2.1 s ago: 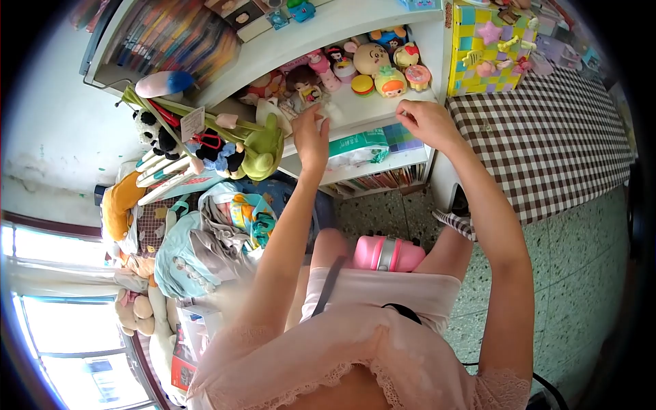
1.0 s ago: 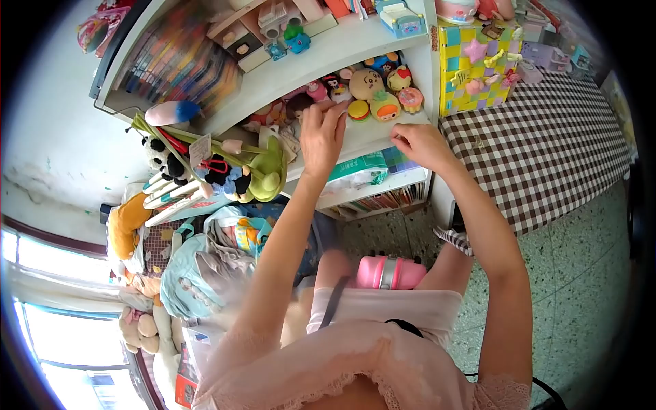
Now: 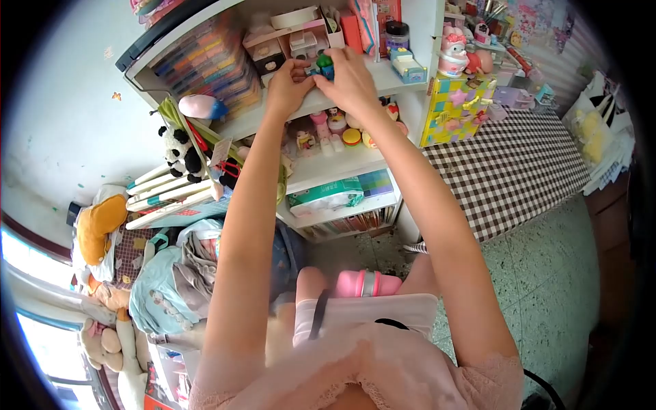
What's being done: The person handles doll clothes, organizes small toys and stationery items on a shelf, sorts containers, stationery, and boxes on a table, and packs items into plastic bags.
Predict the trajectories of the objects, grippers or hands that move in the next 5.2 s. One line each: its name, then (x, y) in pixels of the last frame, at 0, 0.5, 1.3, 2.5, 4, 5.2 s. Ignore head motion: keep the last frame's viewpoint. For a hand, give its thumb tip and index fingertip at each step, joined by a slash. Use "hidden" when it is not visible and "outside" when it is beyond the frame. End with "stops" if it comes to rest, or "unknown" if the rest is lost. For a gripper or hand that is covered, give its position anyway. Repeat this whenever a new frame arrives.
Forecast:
small translucent blue toy: (311, 71) (309, 72) (315, 66) (311, 70) (317, 74) (356, 64)
green and blue toy: (325, 67) (333, 66) (333, 66) (333, 66) (361, 56) hidden
small light blue box: (408, 67) (408, 67) (400, 67) (315, 166) (301, 165) (301, 165)
left hand: (316, 78)/(308, 65) (312, 78)/(301, 67) (314, 76)/(301, 66) (312, 75)/(300, 66) (317, 79)/(308, 68) (358, 72)/(349, 64)
right hand: (322, 72)/(330, 53) (331, 73)/(339, 56) (401, 84)/(405, 69) (326, 173)/(320, 159) (357, 62)/(374, 56) (355, 30)/(366, 18)

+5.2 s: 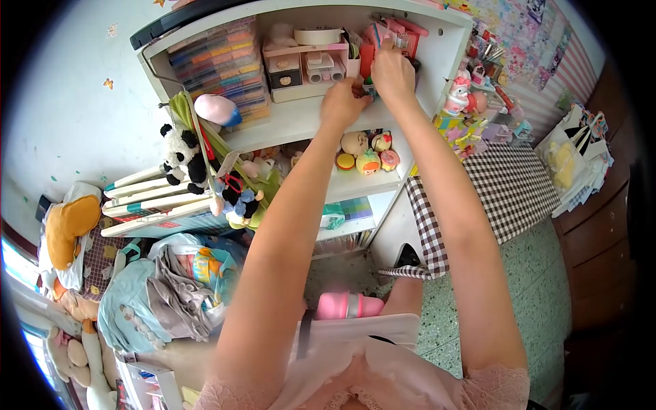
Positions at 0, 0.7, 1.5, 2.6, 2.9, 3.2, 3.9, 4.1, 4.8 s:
small translucent blue toy: (367, 92) (366, 93) (344, 127) (322, 181) stops
green and blue toy: hidden hidden (369, 85) (342, 178) stops
pink sign with blue border: (377, 37) (377, 37) (377, 37) (377, 37) (377, 37) (377, 37) (377, 37) (367, 49) (374, 46)
purple jar with black lid: (414, 69) (414, 69) (414, 69) (414, 69) (409, 78) (403, 61) (406, 69) stops
left hand: (369, 100)/(360, 91) (369, 98)/(360, 89) (345, 141)/(339, 128) (323, 186)/(318, 169) (347, 136)/(350, 124) (354, 108)/(349, 101) (351, 102)/(345, 99) (351, 102)/(345, 99) (358, 104)/(343, 79)
right hand: (375, 59)/(387, 50) (369, 68)/(381, 62) (370, 96)/(378, 84) (349, 182)/(362, 170) (405, 78)/(418, 67) (390, 54)/(405, 47) (379, 61)/(390, 58) (372, 68)/(385, 64) (385, 71)/(399, 63)

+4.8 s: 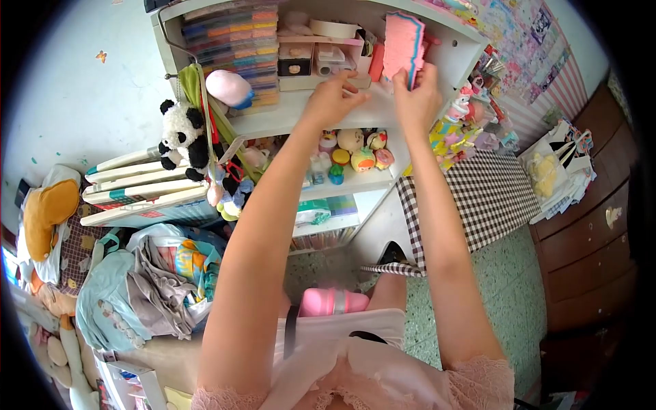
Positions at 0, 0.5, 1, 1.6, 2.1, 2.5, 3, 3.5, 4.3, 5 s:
pink sign with blue border: (403, 48) (372, 94) (380, 92) (377, 92) (378, 92) (378, 92) (375, 103) (378, 102) (406, 80) (358, 110)
left hand: (368, 102)/(354, 75) (361, 89)/(361, 86) (366, 98)/(363, 82) (360, 97)/(360, 77) (358, 102)/(357, 76) (365, 99)/(362, 77) (365, 105)/(365, 86) (363, 100)/(363, 85) (392, 79)/(375, 47) (349, 106)/(346, 90)
right hand: (400, 73)/(414, 67) (402, 101)/(407, 77) (407, 93)/(405, 79) (407, 100)/(404, 97) (409, 99)/(406, 95) (411, 100)/(409, 94) (405, 109)/(406, 75) (398, 120)/(395, 98) (420, 91)/(425, 76) (379, 59)/(383, 43)

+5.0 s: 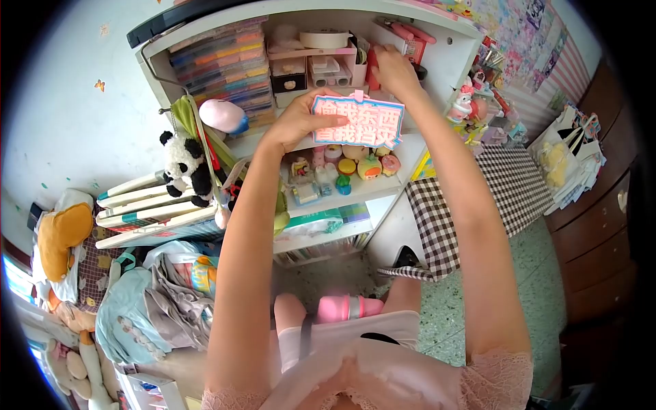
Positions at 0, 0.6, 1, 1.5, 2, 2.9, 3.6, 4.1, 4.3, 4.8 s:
pink sign with blue border: (357, 121) (358, 126) (360, 126) (361, 125) (363, 131) (359, 119) (360, 120) (419, 76) (390, 83) (386, 78)
pink toy case: (373, 68) (394, 87) (420, 93) (415, 94) (367, 82) (336, 76) (334, 83) (334, 96) stops
left hand: (345, 119)/(342, 102) (347, 125)/(346, 107) (344, 125)/(345, 102) (342, 120)/(343, 102) (345, 124)/(348, 108) (342, 113)/(342, 97) (343, 114)/(342, 96) (323, 85)/(328, 96) (326, 89)/(315, 94) (327, 90)/(311, 88)
right hand: (374, 65)/(376, 47) (399, 84)/(416, 70) (418, 79)/(398, 69) (401, 79)/(384, 72) (391, 62)/(354, 69) (369, 83)/(357, 82) (413, 92)/(386, 91) (433, 91)/(433, 86) (392, 96)/(406, 91) (387, 91)/(401, 88)

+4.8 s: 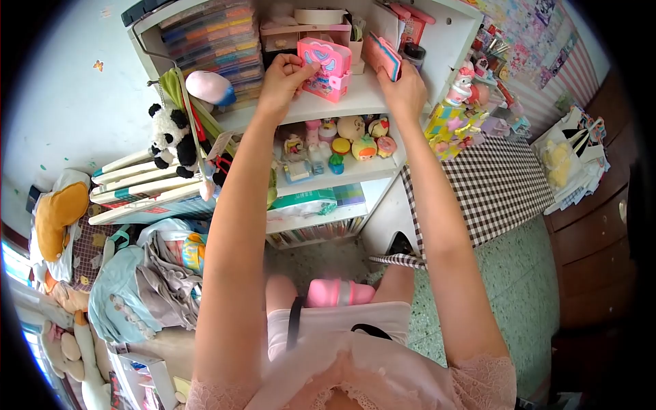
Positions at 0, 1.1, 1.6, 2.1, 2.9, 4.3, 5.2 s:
pink sign with blue border: (382, 56) (378, 52) (369, 42) (372, 43) (379, 46) hidden hidden
pink toy case: (325, 69) hidden (316, 67) (318, 67) (338, 68) (392, 57) (387, 46)
right hand: (382, 69)/(397, 67) (384, 65)/(386, 45) (383, 55)/(387, 42) (368, 53)/(384, 46) (380, 57)/(383, 52) (405, 47)/(400, 56) (381, 53)/(387, 60)

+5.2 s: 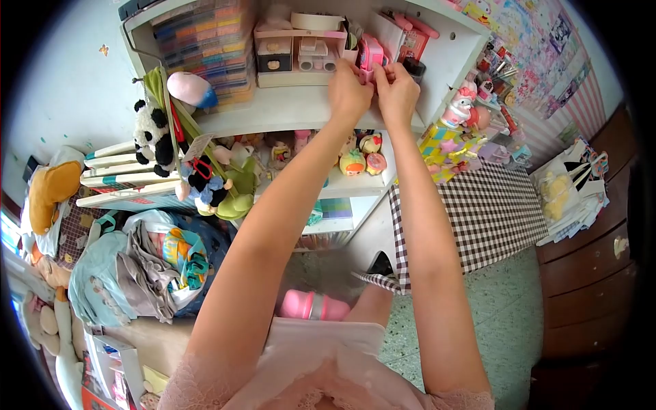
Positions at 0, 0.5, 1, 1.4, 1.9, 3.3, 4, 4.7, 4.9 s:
pink toy case: (372, 56) (375, 56) (360, 56) (289, 58) stops
roll of white tape: (317, 22) (317, 22) (317, 22) (317, 22) (314, 15) (312, 101) stops
small clear plastic bag: hidden hidden hidden hidden hidden (302, 18) (308, 63) (299, 68) (299, 71)
small clear plastic bag: hidden hidden hidden hidden hidden hidden hidden (339, 19) (316, 4)
left hand: (368, 84)/(356, 73) (362, 77)/(354, 70) (305, 88)/(303, 76) (301, 91)/(292, 75) (303, 90)/(291, 77) (296, 70)/(296, 74) (286, 58)/(288, 72) (289, 61)/(279, 78) (286, 60)/(280, 78)
right hand: (376, 65)/(383, 73) (371, 68)/(372, 48) (362, 72)/(374, 47) (346, 81)/(343, 60) (324, 21)/(328, 10) (320, 17)/(322, 10) (324, 59)/(321, 53) (346, 16)/(353, 8) (325, 1)/outside

